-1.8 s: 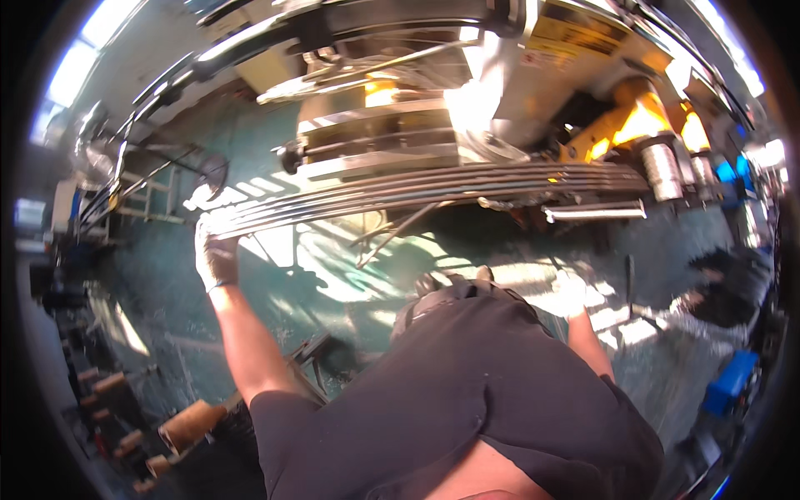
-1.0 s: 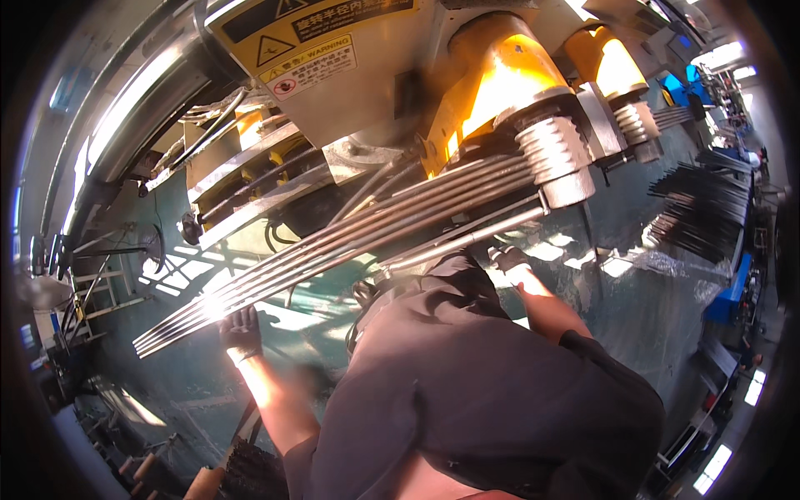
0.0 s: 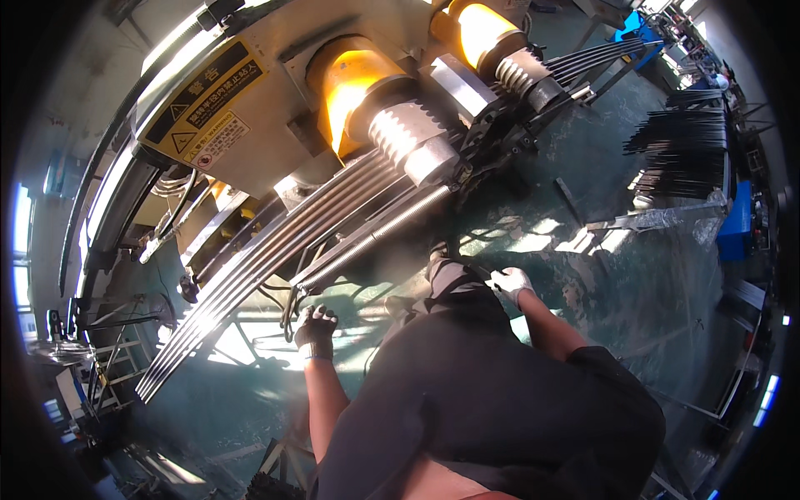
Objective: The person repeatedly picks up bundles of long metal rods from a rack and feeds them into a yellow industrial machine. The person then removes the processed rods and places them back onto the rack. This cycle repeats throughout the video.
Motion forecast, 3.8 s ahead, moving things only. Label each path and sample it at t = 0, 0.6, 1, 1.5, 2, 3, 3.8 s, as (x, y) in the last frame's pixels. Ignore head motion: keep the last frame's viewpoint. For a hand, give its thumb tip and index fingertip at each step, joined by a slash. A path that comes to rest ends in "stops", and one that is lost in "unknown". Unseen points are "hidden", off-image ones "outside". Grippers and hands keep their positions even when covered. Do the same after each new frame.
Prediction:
bundle of metal rods: (356, 187) (359, 183) (337, 188) (334, 108) (556, 20) (554, 21) (562, 29)
left hand: (310, 308)/(316, 298) (212, 315)/(219, 288) (130, 322)/(135, 295) (109, 72)/(94, 68) outside outside outside
right hand: (493, 273)/(498, 279) (466, 112)/(479, 107) (448, 114)/(457, 100) (471, 115)/(469, 106) (474, 101)/(472, 100) (467, 104)/(468, 105) (458, 107)/(454, 102)

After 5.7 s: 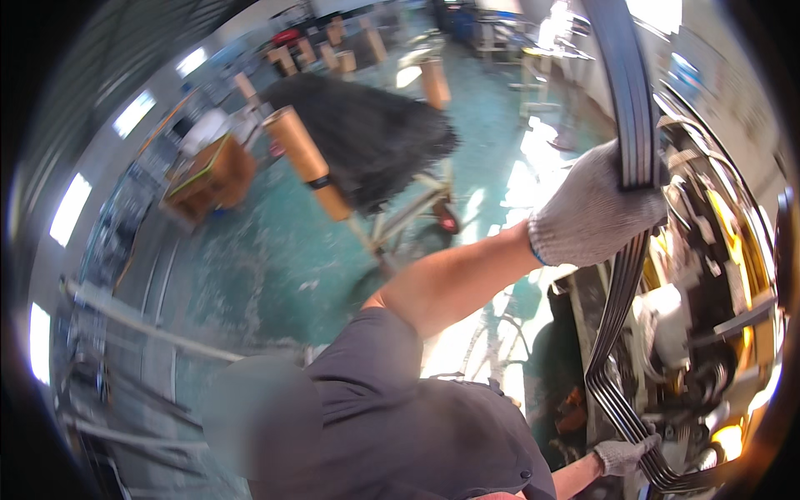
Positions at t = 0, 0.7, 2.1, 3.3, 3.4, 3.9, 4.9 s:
bundle of metal rods: (612, 400) (364, 282) (117, 344) hidden hidden hidden hidden
left hand: (665, 206)/(663, 195) (198, 312)/(191, 307) (204, 392)/(204, 392) (347, 171)/(351, 164) (344, 170)/(348, 164) (351, 167)/(355, 164) (377, 159)/(380, 159)
right hand: (658, 434)/(653, 425) (433, 200)/(434, 196) (162, 329)/(156, 323) (390, 141)/(395, 142) (391, 140)/(398, 140) (387, 142)/(399, 145) (519, 400)/(518, 412)

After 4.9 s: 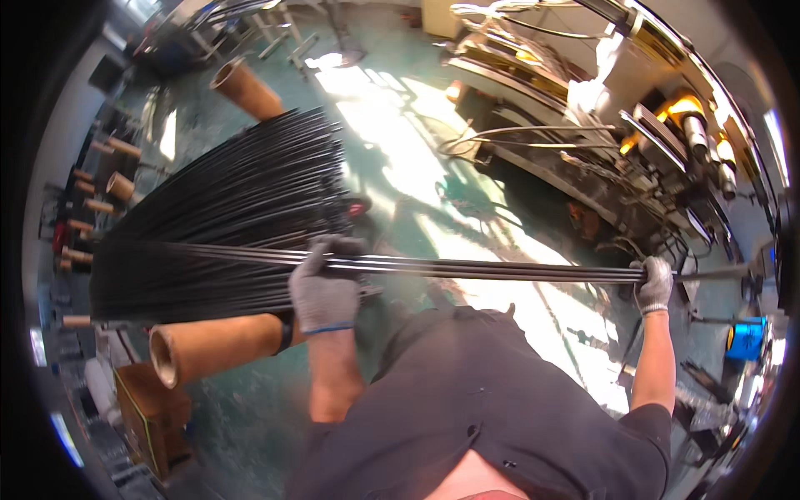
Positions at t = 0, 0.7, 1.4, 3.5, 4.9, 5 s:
bundle of metal rods: (438, 267) (596, 196) (636, 164) (612, 124) (595, 135) (596, 135)
left hand: (318, 244)/(324, 240) (576, 120)/(577, 109) (588, 78)/(591, 84) (522, 50)/(530, 53) (375, 21)/(387, 24) (375, 22)/(386, 25)
right hand: (638, 260)/(647, 266) (679, 230)/(678, 227) (699, 192)/(692, 188) (687, 215)/(685, 214) (620, 243)/(617, 246) (620, 246)/(616, 249)

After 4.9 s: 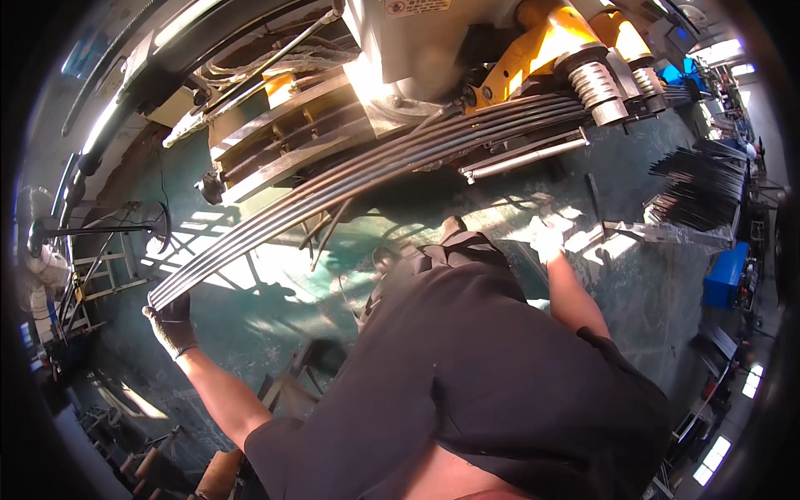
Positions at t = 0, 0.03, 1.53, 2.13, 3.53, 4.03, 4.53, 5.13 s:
bundle of metal rods: (431, 146) (433, 145) (453, 108) (412, 108) (473, 68) (472, 65) (466, 60) (463, 62)
left hand: (150, 305)/(157, 286) (152, 306)/(157, 288) (377, 229)/(382, 221) (291, 169)/(310, 141) unknown
right hand: (537, 217)/(535, 220) (538, 217)/(535, 220) (557, 232)/(556, 235) (559, 103)/(561, 105) (585, 71)/(581, 70) (581, 68)/(575, 67) (574, 70)/(570, 69) (577, 73)/(566, 74)

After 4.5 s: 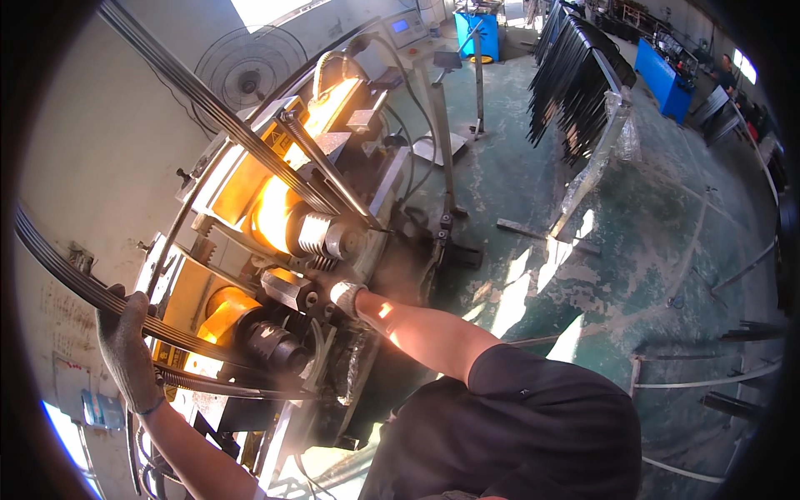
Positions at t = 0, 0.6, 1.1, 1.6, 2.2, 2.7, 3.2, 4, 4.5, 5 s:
bundle of metal rods: (256, 365) (253, 374) (266, 372) (322, 330) (337, 308) (396, 423) outside hidden hidden hidden
left hand: (132, 300)/(126, 290) (101, 310)/(98, 304) (118, 337)/(112, 321) (127, 326)/(124, 312) (118, 351)/(113, 337) unknown
right hand: (306, 282)/(313, 272) (310, 279)/(318, 277) (316, 278)/(323, 275) (318, 278)/(328, 278) (338, 295)/(332, 285) (357, 390)/(354, 390) outside unknown

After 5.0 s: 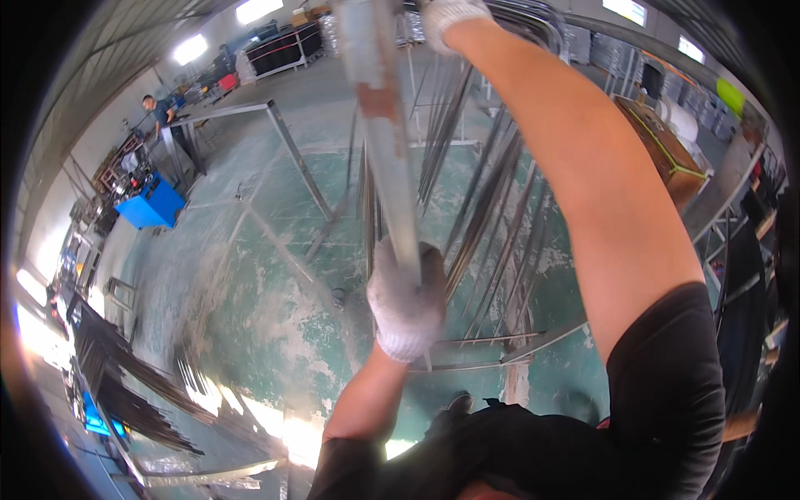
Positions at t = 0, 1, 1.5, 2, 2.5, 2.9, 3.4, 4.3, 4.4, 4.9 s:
bundle of metal rods: hidden hidden hidden hidden hidden (732, 427) hidden hidden hidden outside
left hand: (438, 251)/(416, 238) (612, 424)/(615, 416) (669, 466)/(673, 466) (692, 458)/(693, 459) (688, 474)/(689, 473) (684, 486)/(685, 485) (697, 478)/(692, 479) unknown
right hand: (432, 24)/outside (706, 450)/(710, 449) (699, 471)/(696, 481) (701, 475)/(697, 479) (699, 473)/(694, 481) (693, 477)/(692, 480) outside unknown

